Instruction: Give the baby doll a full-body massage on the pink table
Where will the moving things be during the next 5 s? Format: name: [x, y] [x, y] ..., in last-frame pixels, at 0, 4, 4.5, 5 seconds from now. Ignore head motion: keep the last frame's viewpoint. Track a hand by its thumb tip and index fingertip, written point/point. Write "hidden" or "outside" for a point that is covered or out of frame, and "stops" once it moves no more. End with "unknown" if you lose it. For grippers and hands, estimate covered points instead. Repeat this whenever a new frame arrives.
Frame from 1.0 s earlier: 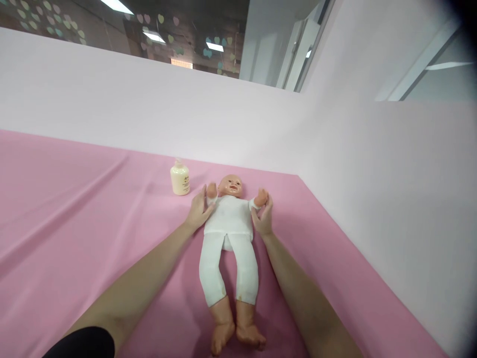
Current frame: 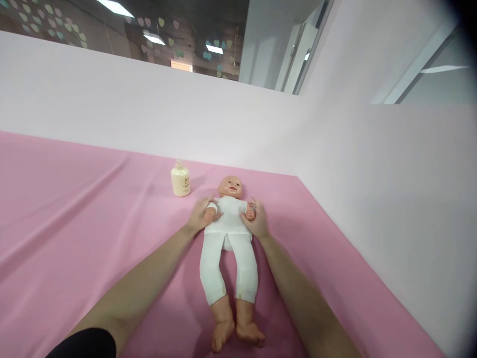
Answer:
left hand: [221, 212]/[214, 193] [181, 192]/[177, 196] stops

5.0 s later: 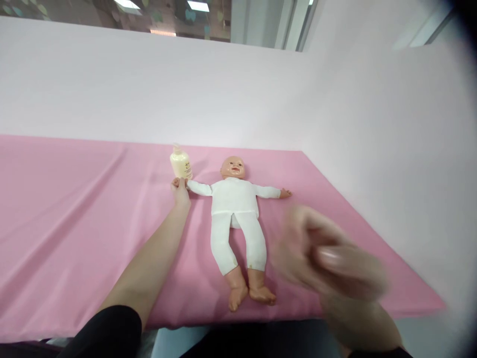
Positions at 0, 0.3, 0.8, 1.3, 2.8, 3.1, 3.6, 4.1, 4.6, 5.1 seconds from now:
left hand: [182, 179]/[179, 181] [186, 177]/[182, 178] [188, 177]/[183, 173] [191, 176]/[186, 173] [202, 177]/[197, 172] [222, 198]/[226, 189] [214, 185]/[212, 178] [203, 178]/[197, 172] [221, 193]/[230, 190] [203, 179]/[200, 176]

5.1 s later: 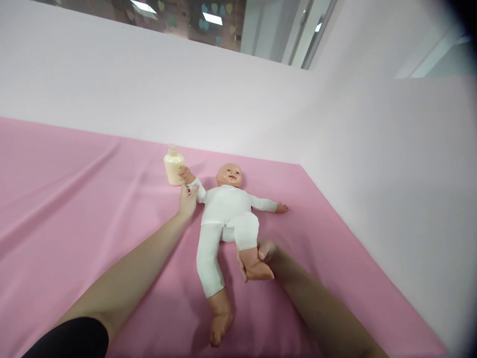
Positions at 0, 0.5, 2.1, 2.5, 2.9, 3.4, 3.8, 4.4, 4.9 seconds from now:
left hand: [197, 185]/[194, 181] [215, 201]/[222, 195] [214, 200]/[221, 194] [201, 186]/[197, 183] [214, 200]/[222, 193] [208, 193]/[209, 186] [194, 183]/[192, 183] [214, 201]/[224, 196] [214, 201]/[224, 196]
right hand: [262, 255]/[243, 266] [264, 217]/[253, 228] [259, 220]/[246, 230] [260, 271]/[240, 274] [259, 219]/[249, 230] [258, 228]/[244, 239] [264, 268]/[243, 273] [259, 213]/[251, 226] [258, 213]/[250, 227]

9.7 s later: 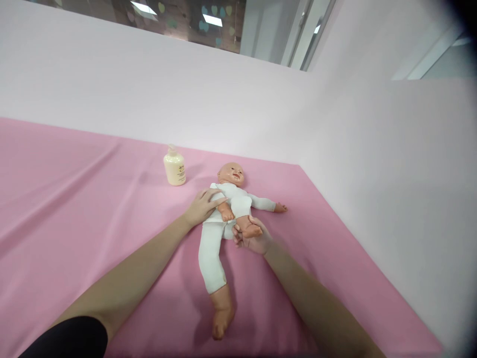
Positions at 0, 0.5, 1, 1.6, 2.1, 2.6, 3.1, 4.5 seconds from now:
left hand: [216, 204]/[227, 199] [216, 204]/[226, 198] [215, 204]/[226, 198] [216, 204]/[226, 198] [209, 193]/[211, 185] [189, 183]/[189, 187] [208, 193]/[210, 186] [190, 182]/[191, 181]
right hand: [248, 214]/[240, 228] [248, 216]/[240, 231] [247, 218]/[237, 232] [246, 220]/[236, 234] [249, 250]/[231, 258] [256, 267]/[236, 265] [258, 220]/[247, 232] [263, 247]/[250, 259]

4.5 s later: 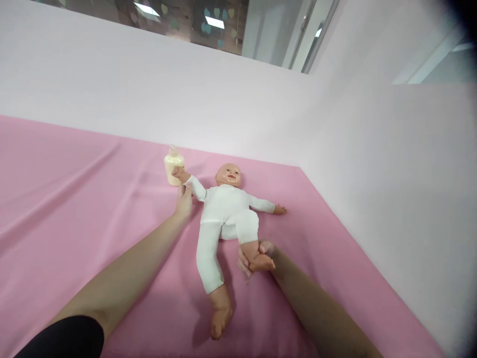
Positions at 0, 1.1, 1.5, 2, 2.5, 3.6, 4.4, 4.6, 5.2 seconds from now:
left hand: [190, 183]/[192, 181] [219, 203]/[219, 189] [217, 204]/[220, 192] [220, 211]/[229, 205] [221, 211]/[230, 205] [220, 209]/[227, 200] [217, 201]/[218, 190] [210, 194]/[209, 184] [204, 189]/[200, 186]
right hand: [262, 248]/[249, 260] [255, 217]/[250, 231] [256, 216]/[251, 229] [252, 215]/[247, 229] [250, 216]/[246, 231] [249, 218]/[244, 234] [248, 226]/[240, 242] [250, 235]/[239, 251] [254, 261]/[233, 271]

